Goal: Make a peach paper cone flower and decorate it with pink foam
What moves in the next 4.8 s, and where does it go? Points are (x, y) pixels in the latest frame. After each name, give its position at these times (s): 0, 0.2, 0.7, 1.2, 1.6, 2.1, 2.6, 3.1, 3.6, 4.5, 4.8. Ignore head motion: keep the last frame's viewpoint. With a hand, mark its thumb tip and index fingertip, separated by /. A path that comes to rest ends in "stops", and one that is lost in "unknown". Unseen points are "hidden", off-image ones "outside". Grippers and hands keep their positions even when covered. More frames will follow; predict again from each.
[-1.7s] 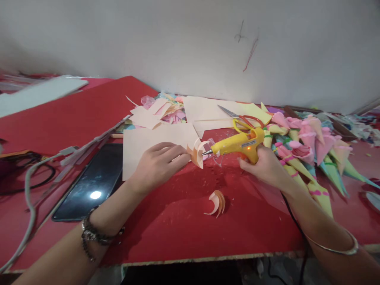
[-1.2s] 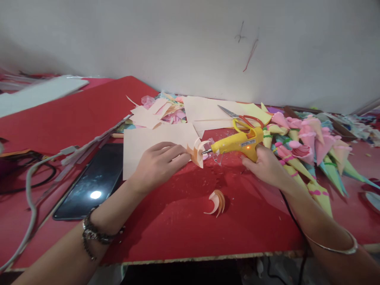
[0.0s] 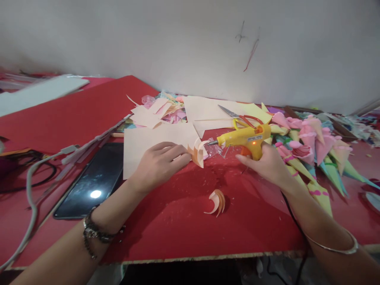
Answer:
yellow hot glue gun: (247, 137) (244, 142) (240, 143) (240, 143) (240, 144) (245, 144) (240, 148) stops
curled peach paper petal cluster: (197, 154) (198, 154) (197, 154) (198, 154) (199, 155) (199, 159) (201, 160) stops
right hand: (238, 155)/(245, 154) (237, 161)/(246, 160) (241, 159)/(245, 159) (243, 157)/(246, 160) (243, 157)/(248, 161) (243, 162)/(250, 161) (249, 160)/(248, 161) (248, 160)/(245, 159) (246, 161)/(244, 159) (249, 161)/(248, 161) (246, 160)/(244, 160)

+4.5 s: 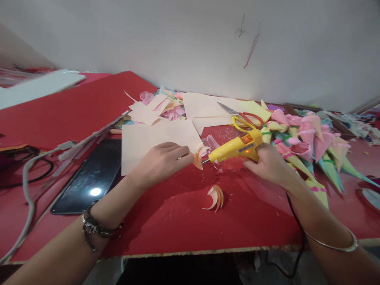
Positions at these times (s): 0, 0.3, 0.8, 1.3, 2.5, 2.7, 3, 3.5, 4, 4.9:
yellow hot glue gun: (239, 146) (236, 146) (245, 134) (250, 129) (239, 132) (236, 132) (238, 132) (234, 135) stops
curled peach paper petal cluster: (199, 157) (199, 159) (196, 150) (196, 160) (206, 162) stops
long translucent glue stick: hidden hidden hidden hidden hidden hidden (104, 94) hidden (145, 36) (173, 118)
right hand: (247, 157)/(246, 158) (245, 157)/(242, 156) (239, 147)/(245, 144) (247, 140)/(248, 139) (241, 142)/(239, 138) (240, 142)/(237, 138) (240, 143)/(238, 134) (237, 145)/(235, 140) stops

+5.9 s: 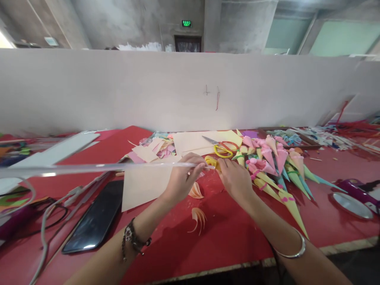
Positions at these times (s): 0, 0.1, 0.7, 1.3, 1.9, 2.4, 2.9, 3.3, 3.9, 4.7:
yellow hot glue gun: (211, 162) (211, 163) (211, 165) (218, 158) (216, 159) (215, 161) (223, 155) (225, 155) (230, 152) (219, 171)
curled peach paper petal cluster: (195, 191) (195, 191) (195, 191) (195, 191) (195, 191) (195, 191) (195, 191) (197, 190) (185, 189) (180, 179)
long translucent glue stick: (104, 168) (110, 184) (135, 105) (291, 91) (296, 140) (296, 143) (295, 139) (289, 138) (279, 152) (260, 152)
left hand: (203, 162)/(207, 169) (204, 163)/(208, 169) (209, 150)/(208, 160) (234, 147)/(221, 148) (233, 154)/(222, 152) (233, 157)/(223, 156) (197, 156)/(197, 155) (190, 195)/(191, 191) (179, 183)/(180, 186) (175, 177)/(173, 181)
right hand: (221, 169)/(220, 164) (220, 169)/(220, 165) (216, 170)/(221, 168) (220, 166)/(226, 164) (219, 166)/(225, 163) (218, 167)/(223, 164) (225, 162)/(230, 162) (227, 161)/(232, 160) (221, 168)/(232, 165) (215, 183)/(222, 185)

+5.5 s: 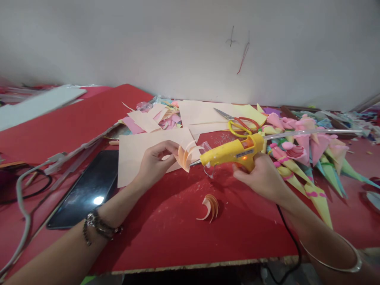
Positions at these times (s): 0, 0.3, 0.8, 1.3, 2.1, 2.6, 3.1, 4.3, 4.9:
yellow hot glue gun: (237, 152) (236, 151) (236, 149) (235, 148) (238, 142) (239, 138) stops
curled peach paper petal cluster: (186, 158) (186, 158) (186, 159) (186, 158) (181, 153) (177, 146) (184, 142) (195, 156) (200, 164)
curled peach paper petal cluster: (210, 207) (210, 207) (210, 207) (210, 207) (210, 207) (210, 207) (210, 207) (211, 210) (216, 171)
long translucent glue stick: (315, 133) (314, 133) (316, 134) (317, 134) (329, 132) (326, 162) (330, 163) (324, 161) (324, 161)
left hand: (180, 153)/(178, 159) (181, 154)/(178, 159) (183, 154)/(178, 159) (183, 155)/(179, 160) (179, 151)/(174, 156) (177, 149)/(173, 151) (181, 150)/(177, 153) (189, 160)/(189, 163) (190, 170)/(194, 176)
right hand: (234, 167)/(240, 172) (235, 166)/(237, 169) (236, 165)/(242, 170) (236, 164)/(242, 168) (235, 156)/(243, 158) (241, 146)/(240, 144) (245, 151)/(249, 147) (213, 196)/(211, 198) (225, 165)/(224, 168)

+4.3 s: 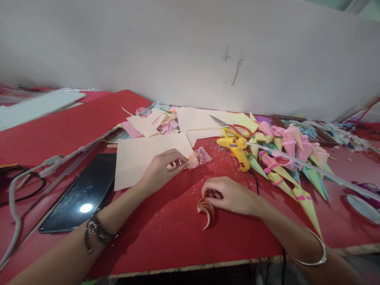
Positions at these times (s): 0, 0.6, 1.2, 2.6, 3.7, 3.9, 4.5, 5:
curled peach paper petal cluster: (192, 161) (197, 169) (198, 172) (200, 177) stops
curled peach paper petal cluster: (206, 212) (212, 175) (208, 174) (205, 186) (204, 187) stops
left hand: (186, 164)/(186, 167) (187, 174)/(191, 179) (190, 177)/(192, 182) (196, 181)/(195, 180) (198, 183)/(198, 184) stops
right hand: (208, 199)/(207, 201) (220, 169)/(219, 172) (219, 172)/(220, 176) (210, 182)/(213, 183) (210, 182)/(211, 185) (210, 182)/(211, 185) (208, 181)/(208, 185) (207, 181)/(205, 185)

